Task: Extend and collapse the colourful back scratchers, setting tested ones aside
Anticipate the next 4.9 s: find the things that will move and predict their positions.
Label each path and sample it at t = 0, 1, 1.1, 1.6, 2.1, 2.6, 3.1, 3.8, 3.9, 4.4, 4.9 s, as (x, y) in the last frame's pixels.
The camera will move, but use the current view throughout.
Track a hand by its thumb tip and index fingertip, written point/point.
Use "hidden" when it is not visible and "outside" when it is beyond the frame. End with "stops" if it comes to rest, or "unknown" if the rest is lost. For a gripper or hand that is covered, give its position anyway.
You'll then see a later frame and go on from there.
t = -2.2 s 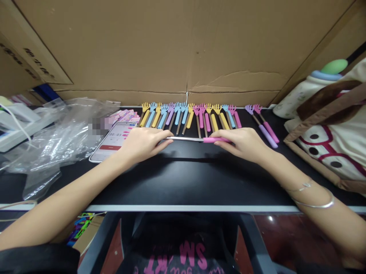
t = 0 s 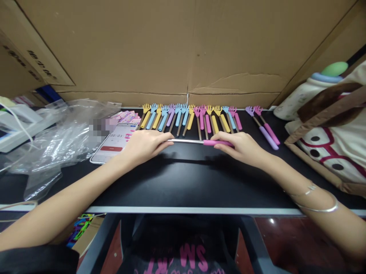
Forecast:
pink back scratcher with metal shaft: (184, 141) (185, 144) (185, 144) (185, 141) (184, 142) (185, 145) (185, 147) stops
left hand: (172, 142)/(168, 140) (174, 145)/(168, 150) (175, 145)/(170, 151) (174, 143)/(173, 141) (174, 144)/(171, 139) (173, 146)/(170, 148) (176, 149)/(173, 157) (177, 151)/(174, 161) (178, 151)/(174, 161) (180, 151)/(169, 160) (176, 151)/(165, 162)
right hand: (213, 146)/(212, 143) (214, 146)/(212, 142) (214, 146)/(212, 142) (215, 145)/(209, 142) (213, 147)/(209, 152) (211, 149)/(208, 150) (212, 149)/(212, 146) (215, 146)/(212, 141) (215, 146)/(212, 141) (219, 142)/(218, 136) (216, 146)/(215, 138)

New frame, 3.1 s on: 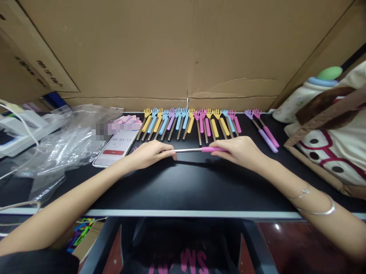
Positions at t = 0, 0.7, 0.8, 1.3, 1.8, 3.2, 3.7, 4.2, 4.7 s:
pink back scratcher with metal shaft: (185, 151) (185, 151) (185, 151) (186, 150) (185, 152) (185, 140) (185, 143) (185, 145) (185, 146)
pink handle grip: (217, 150) (215, 147) (215, 147) (218, 144) (217, 146) (218, 142) (219, 143) (219, 143) (217, 146)
left hand: (176, 152)/(174, 160) (178, 155)/(175, 165) (178, 155)/(174, 165) (180, 154)/(169, 163) (176, 155)/(165, 165) (173, 143)/(170, 138) (174, 146)/(172, 144) (174, 147)/(172, 148) (175, 148)/(174, 147)
right hand: (212, 152)/(212, 149) (214, 149)/(211, 145) (214, 149)/(212, 145) (218, 146)/(217, 139) (215, 150)/(215, 141) (215, 145)/(214, 141) (214, 146)/(213, 143) (214, 146)/(213, 141) (209, 149)/(208, 145)

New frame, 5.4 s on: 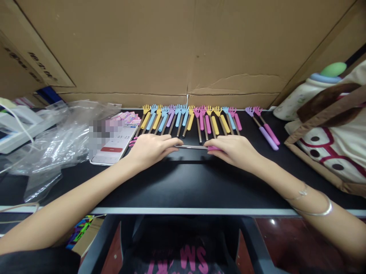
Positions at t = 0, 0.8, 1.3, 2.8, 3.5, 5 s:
left hand: (178, 148)/(178, 144) (179, 148)/(181, 143) (179, 150)/(181, 145) (180, 150)/(178, 146) (180, 150)/(179, 147) (182, 152)/(180, 161)

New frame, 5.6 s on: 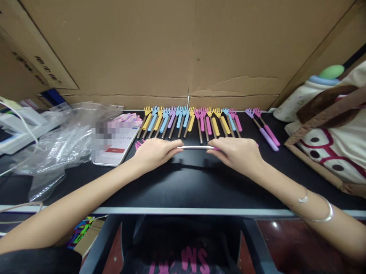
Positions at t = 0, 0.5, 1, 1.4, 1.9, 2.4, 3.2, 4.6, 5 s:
pink back scratcher with metal shaft: (188, 148) (181, 143) (181, 144) (181, 143) (180, 144) (180, 142) (182, 143) (181, 146) (181, 146)
pink handle grip: (216, 148) (225, 141) (220, 144) (219, 144) (218, 144) (218, 145) (217, 146) (219, 148) (218, 149)
left hand: (181, 149)/(176, 149) (176, 144)/(170, 144) (176, 145)/(172, 143) (176, 144)/(173, 143) (175, 145)/(172, 144) (176, 144)/(173, 142) (176, 144)/(177, 142) stops
right hand: (209, 149)/(214, 147) (216, 141)/(219, 141) (214, 146)/(215, 145) (215, 146)/(214, 146) (215, 146)/(212, 145) (214, 147)/(212, 145) (215, 145)/(209, 144) (215, 148)/(210, 148) (214, 149)/(211, 149)

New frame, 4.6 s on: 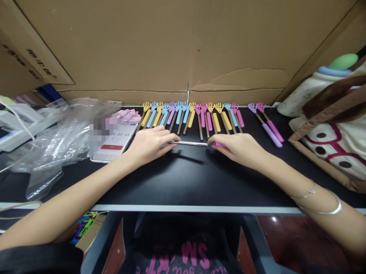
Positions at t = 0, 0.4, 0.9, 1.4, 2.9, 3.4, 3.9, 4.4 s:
pink handle grip: (220, 145) (219, 145) (219, 145) (220, 145) (213, 141) stops

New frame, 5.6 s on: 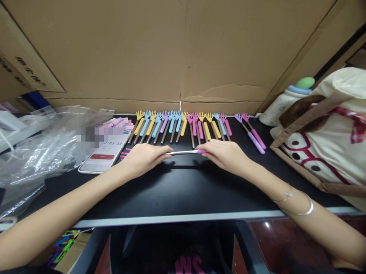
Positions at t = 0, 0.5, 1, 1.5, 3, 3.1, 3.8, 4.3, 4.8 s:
pink handle grip: (204, 151) (203, 150) (203, 150) (204, 152) (203, 151) (203, 151) (207, 152) (208, 145) (206, 150)
left hand: (170, 154)/(170, 153) (170, 154)/(171, 156) (170, 155)/(171, 156) (171, 155)/(172, 154) (174, 156)/(177, 152) (173, 155)/(176, 151) (173, 156)/(175, 151) (171, 152)/(172, 152) (169, 150)/(171, 146)
right hand: (202, 153)/(199, 150) (202, 152)/(199, 149) (202, 153)/(198, 149) (202, 152)/(199, 149) (202, 151)/(200, 147) (201, 151)/(199, 148) (201, 155)/(199, 154) (205, 147)/(208, 145) (204, 150)/(205, 153)

